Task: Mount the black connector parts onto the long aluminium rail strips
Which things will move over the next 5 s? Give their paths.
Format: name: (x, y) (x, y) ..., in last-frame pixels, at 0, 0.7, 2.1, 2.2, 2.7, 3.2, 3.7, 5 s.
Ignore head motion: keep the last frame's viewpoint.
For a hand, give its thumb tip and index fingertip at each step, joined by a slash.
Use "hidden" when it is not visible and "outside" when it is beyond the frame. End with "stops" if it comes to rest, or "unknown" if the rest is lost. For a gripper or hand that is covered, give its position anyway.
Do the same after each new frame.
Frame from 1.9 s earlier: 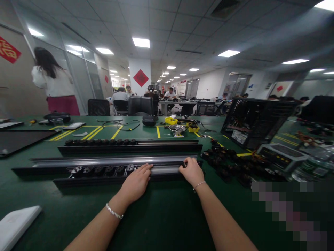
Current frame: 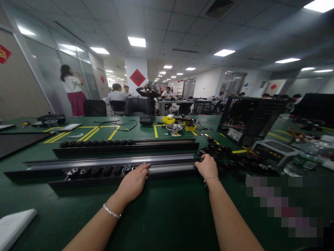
black connector part: (127, 168) (128, 169) (126, 168) (127, 168) (132, 167) (135, 167) (141, 166) (145, 165)
left hand: (146, 176)/(149, 175) (122, 164)/(128, 158) (120, 170)/(124, 168) (121, 170)/(124, 168) (122, 168)/(124, 168) (128, 167)/(131, 164) (136, 170)/(141, 162) (138, 170)/(141, 165)
right hand: (199, 162)/(202, 158) (201, 160)/(199, 153) (126, 170)/(127, 167) (127, 170)/(127, 167) (132, 170)/(133, 166) (135, 169)/(137, 165) (139, 165)/(142, 163) (143, 166)/(148, 163)

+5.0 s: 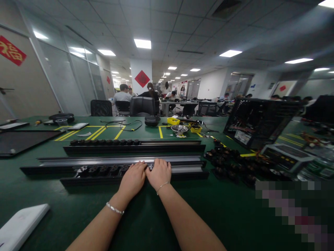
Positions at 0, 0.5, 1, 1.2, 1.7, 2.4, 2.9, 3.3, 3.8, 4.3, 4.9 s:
black connector part: (151, 166) (153, 166) (158, 166) (158, 166) (161, 167) (162, 166) (163, 166) (164, 166) (165, 166) (167, 167) (169, 166)
right hand: (149, 167)/(154, 163) (151, 167)/(154, 162) (156, 167)/(159, 160) (157, 167)/(160, 161) (159, 167)/(164, 162) (161, 167)/(165, 165) (162, 167)/(165, 165) (162, 167)/(167, 164) (164, 167)/(167, 165) (165, 167)/(167, 164) (167, 167)/(170, 159)

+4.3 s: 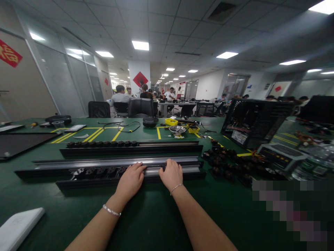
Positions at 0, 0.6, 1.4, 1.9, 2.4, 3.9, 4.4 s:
black connector part: (164, 167) (167, 167) (173, 167) (177, 166) (179, 165) (189, 165) (193, 164)
right hand: (163, 168)/(165, 164) (165, 168)/(167, 160) (171, 167)/(175, 158) (174, 167)/(180, 159) (176, 167)/(181, 162) (186, 166)/(192, 159) (189, 166)/(197, 159)

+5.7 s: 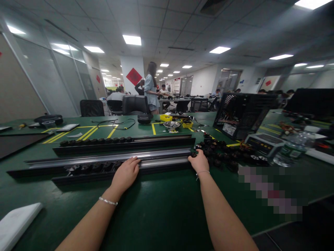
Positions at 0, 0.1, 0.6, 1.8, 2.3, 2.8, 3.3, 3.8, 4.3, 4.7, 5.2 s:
black connector part: (117, 165) (117, 165) (117, 165) (119, 165) (122, 165) (125, 164) (127, 164) (129, 164) (131, 163) (132, 163) (134, 163)
left hand: (138, 165)/(140, 160) (138, 165)/(140, 160) (138, 165)/(140, 160) (117, 163)/(118, 157) (117, 166)/(120, 160) (120, 166)/(123, 160) (124, 166)/(125, 159) (127, 165)/(127, 158) (130, 166)/(129, 160) (131, 166)/(131, 160) (132, 165)/(133, 160)
right hand: (191, 157)/(196, 150) (191, 157)/(196, 150) (194, 156)/(198, 152) (199, 151)/(199, 144) (181, 157)/(180, 153) (181, 157)/(180, 153) (181, 157)/(180, 153) (180, 157)/(179, 153) (177, 158)/(175, 154) stops

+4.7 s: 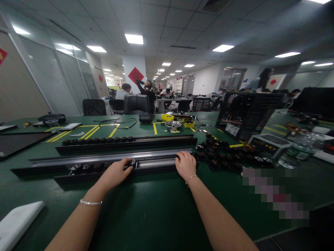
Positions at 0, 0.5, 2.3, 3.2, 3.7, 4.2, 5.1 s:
black connector part: (133, 163) (135, 163) (146, 162) (149, 161) (151, 162) (157, 161) (161, 161)
left hand: (132, 166)/(132, 160) (133, 165)/(133, 160) (138, 174)/(138, 176) stops
right hand: (178, 158)/(176, 155) (178, 158)/(176, 155) (155, 172)/(149, 166) (159, 172)/(151, 166) (162, 172)/(153, 165) (168, 170)/(159, 165) (174, 168)/(163, 165)

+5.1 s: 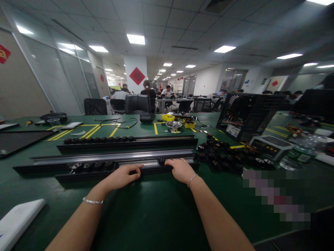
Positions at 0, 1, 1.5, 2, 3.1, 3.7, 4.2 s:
black connector part: (162, 161) (164, 161) (165, 160) (166, 160) (171, 160) (175, 159) (175, 159)
right hand: (175, 169)/(164, 165) (178, 170)/(165, 164) (179, 169)/(168, 164) (180, 169)/(168, 164) (183, 167)/(174, 165) (185, 164)/(178, 165) (172, 160)/(173, 156)

